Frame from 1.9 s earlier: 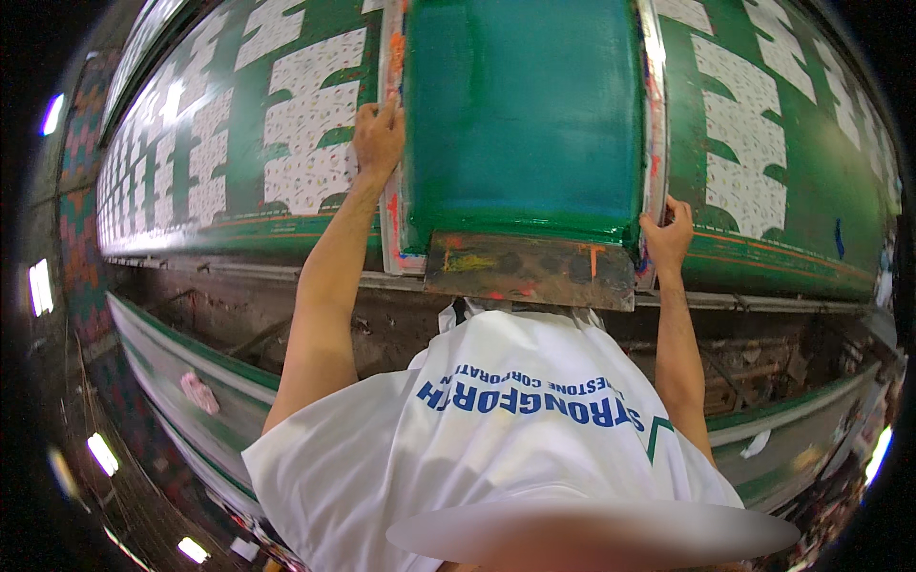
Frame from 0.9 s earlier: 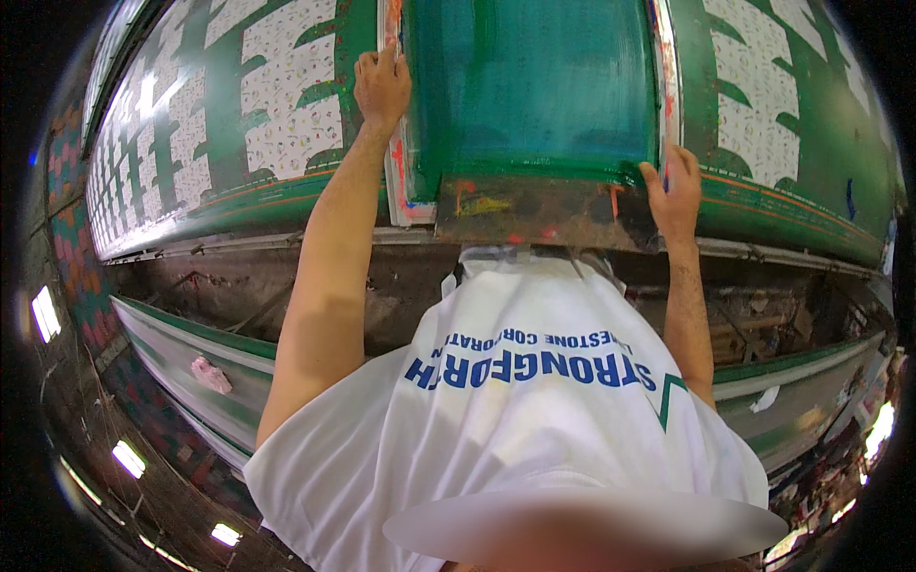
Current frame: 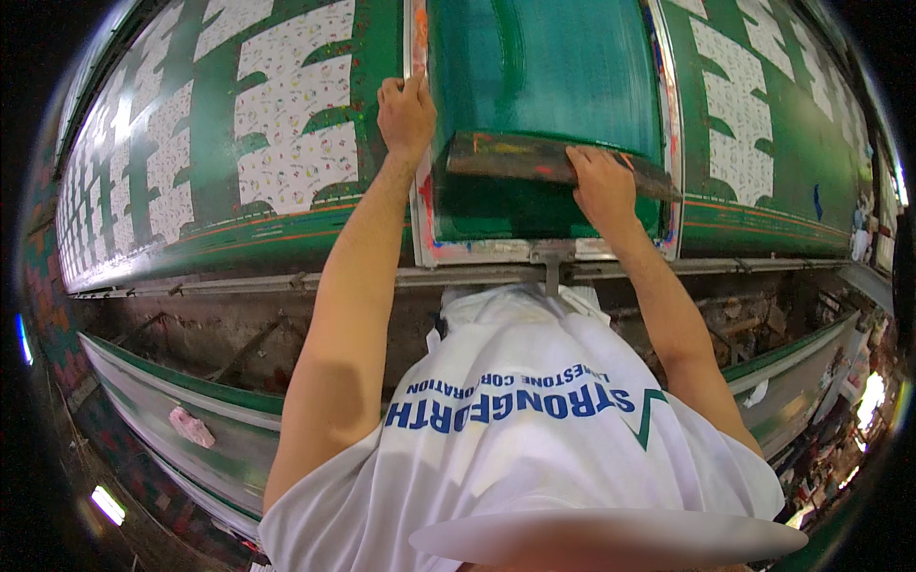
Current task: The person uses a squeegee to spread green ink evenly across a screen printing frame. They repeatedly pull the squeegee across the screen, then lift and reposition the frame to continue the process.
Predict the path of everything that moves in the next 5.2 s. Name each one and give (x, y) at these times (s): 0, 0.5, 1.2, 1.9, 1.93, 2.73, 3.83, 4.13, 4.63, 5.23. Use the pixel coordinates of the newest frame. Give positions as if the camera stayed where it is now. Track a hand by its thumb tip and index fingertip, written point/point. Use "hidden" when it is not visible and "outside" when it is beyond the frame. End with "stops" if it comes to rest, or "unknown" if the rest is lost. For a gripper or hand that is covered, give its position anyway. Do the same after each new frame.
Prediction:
green screen printing frame: (544, 89) (544, 89) (541, 102) (548, 108) (549, 108) (535, 102) (557, 89) (579, 76) (710, 115) (727, 133)
paint-stained wooden squeegee: (561, 163) outside outside (557, 209) (557, 215) (554, 243) (549, 250) (567, 247) (702, 239) (720, 248)
left hand: (426, 84)/(422, 71) (419, 94)/(417, 77) (415, 96)/(415, 79) (422, 83)/(419, 71) (422, 82)/(420, 71) (420, 83)/(409, 65) (403, 91)/(397, 73) (408, 75)/(401, 57) (604, 75)/(599, 54) (647, 100)/(644, 79)
right hand: (583, 180)/(572, 151) outside outside (578, 205)/(567, 190) (579, 219)/(567, 202) (561, 246)/(559, 228) (662, 196)/(678, 182) (684, 191)/(700, 180) (761, 202)/(769, 192) (766, 212)/(772, 201)

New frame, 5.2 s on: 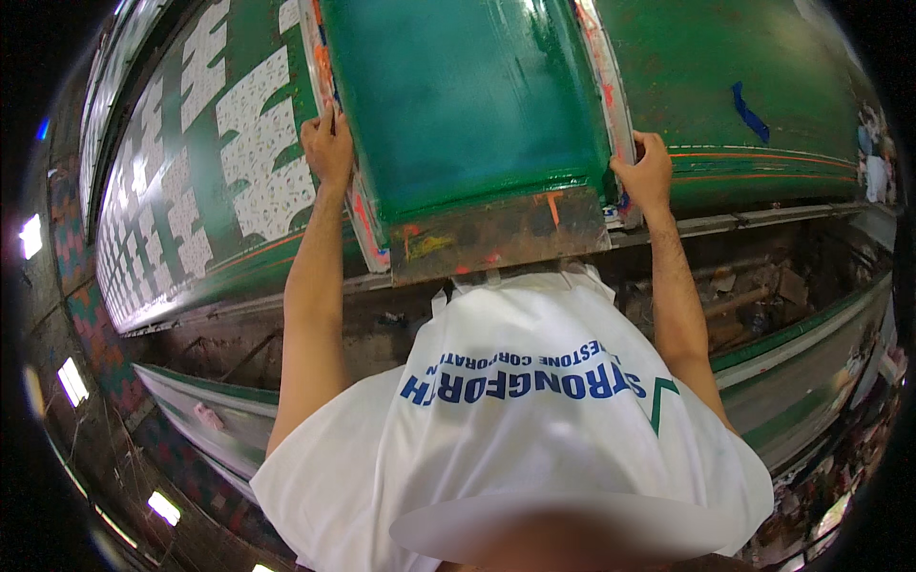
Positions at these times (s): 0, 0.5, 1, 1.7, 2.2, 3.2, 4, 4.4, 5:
green screen printing frame: (461, 83) (469, 102) (470, 91) (462, 80) (460, 86) (471, 90) (463, 65) stops
paint-stained wooden squeegee: (499, 235) (481, 238) (496, 218) (448, 17) outside (487, 165) (486, 214) stops
left hand: (343, 117)/(331, 101) (354, 113)/(343, 101) (356, 107)/(352, 93) (356, 117)/(349, 101) (353, 120)/(346, 105) (353, 101)/(351, 91) (354, 104)/(345, 92) (347, 110)/(338, 97) (352, 106)/(341, 99)
right hand: (617, 156)/(632, 135) (539, 229)/(542, 193) (525, 229)/(500, 202) (459, 13)/(449, 8) outside (508, 164)/(494, 151) (513, 228)/(490, 200) (594, 170)/(600, 144) (599, 145)/(618, 123)

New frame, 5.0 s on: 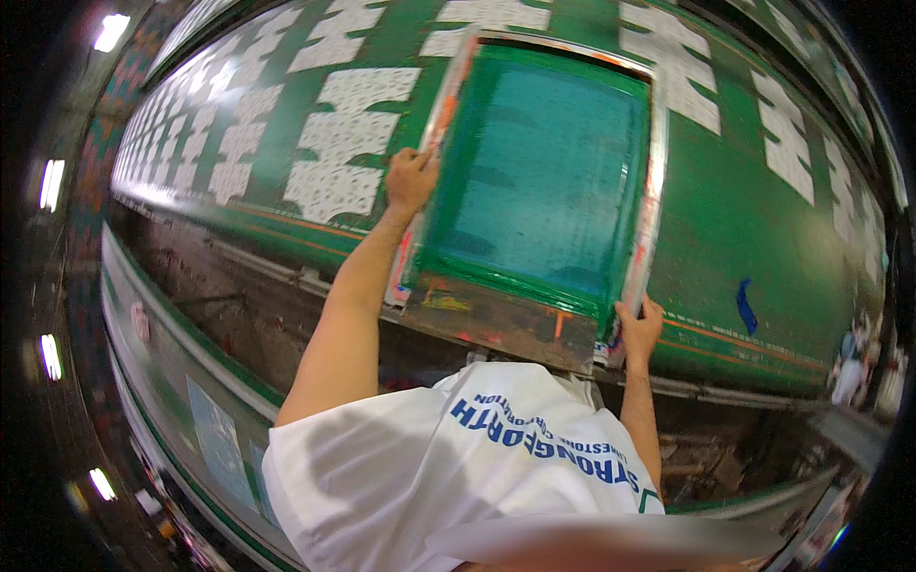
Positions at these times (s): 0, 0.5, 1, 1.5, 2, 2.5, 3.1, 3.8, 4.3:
green screen printing frame: (541, 179) (538, 182) (631, 198) (773, 362) (801, 423) (799, 438) (782, 461) (775, 472) (811, 464)
paint-stained wooden squeegee: (501, 320) (505, 318) (551, 323) (667, 395) (733, 406) (763, 391) (775, 398) (785, 407) (816, 406)
left hand: (436, 162)/(430, 149) (441, 163)/(432, 143) (524, 127)/(525, 104) (777, 254)/(788, 242) (838, 347)/(847, 347) (838, 385)/(844, 388) (819, 428)/(822, 435) (805, 455)/(806, 461) (837, 436)/(839, 439)
right hand: (617, 305)/(641, 292) (631, 304)/(645, 283) (694, 334)/(702, 321) (723, 471)/(727, 462) (715, 494)/(716, 490) (723, 488)/(723, 487) (717, 473)/(711, 478) (725, 469)/(715, 471) (776, 476)/(765, 482)

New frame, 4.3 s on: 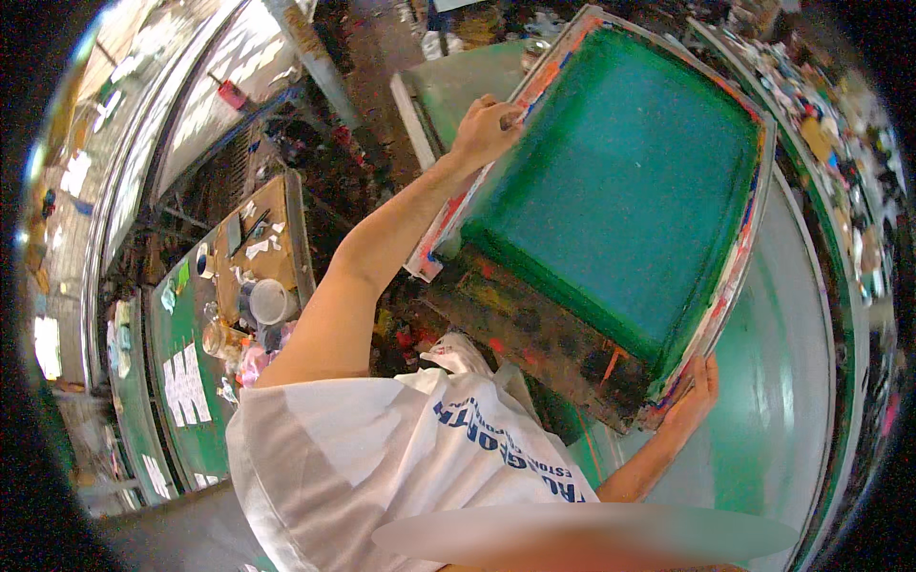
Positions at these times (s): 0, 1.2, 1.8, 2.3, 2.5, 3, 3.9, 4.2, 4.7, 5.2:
green screen printing frame: (627, 200) (247, 184) (225, 193) (214, 200) (203, 207) (192, 213) (162, 225) (162, 213) (150, 229) (138, 256)
paint-stained wooden squeegee: (537, 337) (280, 267) (263, 261) (257, 244) (249, 233) (241, 207) (201, 216) (191, 218) (173, 234) (156, 259)
left hand: (519, 128)/(519, 111) (172, 242)/(166, 239) (169, 275)/(162, 273) (179, 286)/(175, 286) (179, 289)/(174, 289) (170, 291)/(164, 295) (148, 271)/(146, 274) (146, 253)/(143, 255) (139, 266)/(138, 268) (129, 300)/(127, 302)
right hand: (699, 357)/(707, 343) (314, 143)/(320, 138) (285, 156)/(290, 152) (257, 159)/(269, 144) (246, 160)/(254, 146) (227, 160)/(231, 162) (190, 174)/(196, 172) (187, 168)/(192, 164) (171, 190)/(176, 184) (151, 225)/(156, 221)

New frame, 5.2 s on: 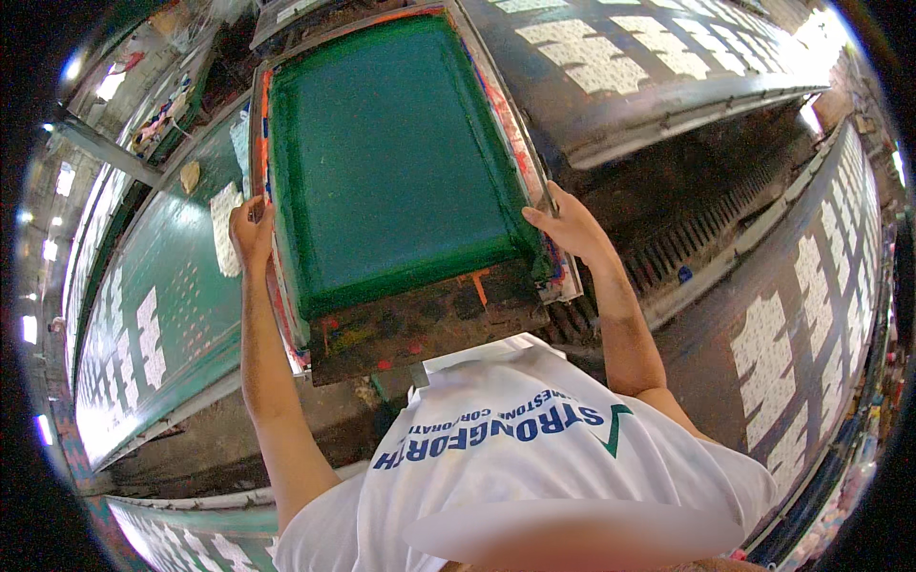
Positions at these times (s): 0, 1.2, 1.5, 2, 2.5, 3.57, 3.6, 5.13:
green screen printing frame: (394, 169) (358, 50) (354, 39) (338, 14) (324, 5) (246, 35) (243, 38) (213, 52)
paint-stained wooden squeegee: (426, 322) (380, 124) (369, 100) (350, 53) (343, 30) (279, 43) (275, 46) (215, 71)
left hand: (269, 207)/(259, 198) (273, 94)/(268, 93) (280, 75)/(274, 75) (291, 36)/(287, 35) (285, 24)/(282, 24) (218, 57)/(215, 57) (214, 61)/(211, 61) (180, 79)/(177, 80)
right hand: (525, 210)/(540, 194) (427, 39)/(448, 36) (414, 28)/(431, 29) (399, 5)/(413, 3) outside (294, 7)/(299, 5) (289, 10)/(293, 8) (233, 36)/(244, 32)

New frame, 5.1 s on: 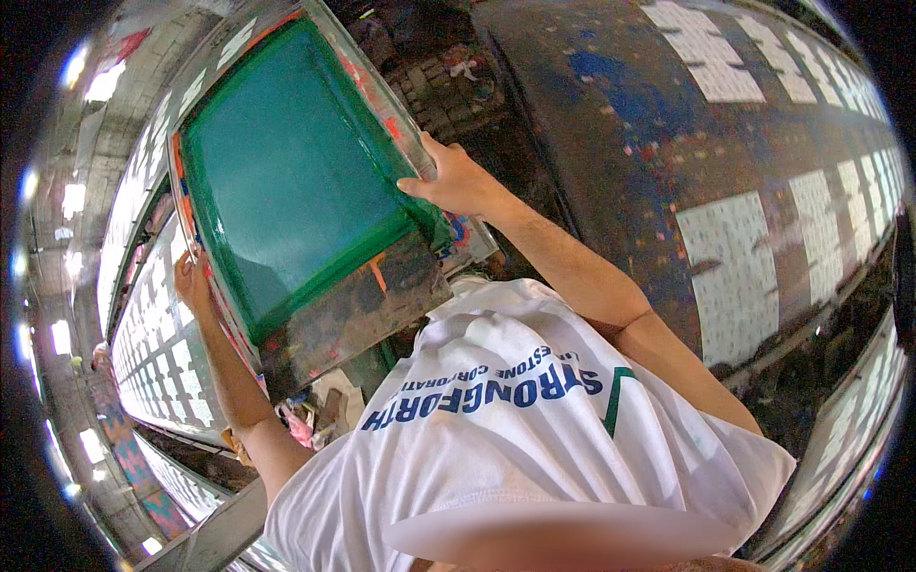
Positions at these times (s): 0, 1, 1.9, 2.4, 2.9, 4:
green screen printing frame: (293, 186) outside outside outside outside outside
paint-stained wooden squeegee: (358, 315) (389, 52) (391, 5) outside outside outside
left hand: (203, 253)/(192, 249) (302, 6)/(294, 5) outside outside outside outside
right hand: (402, 187)/(432, 135) outside outside outside outside outside

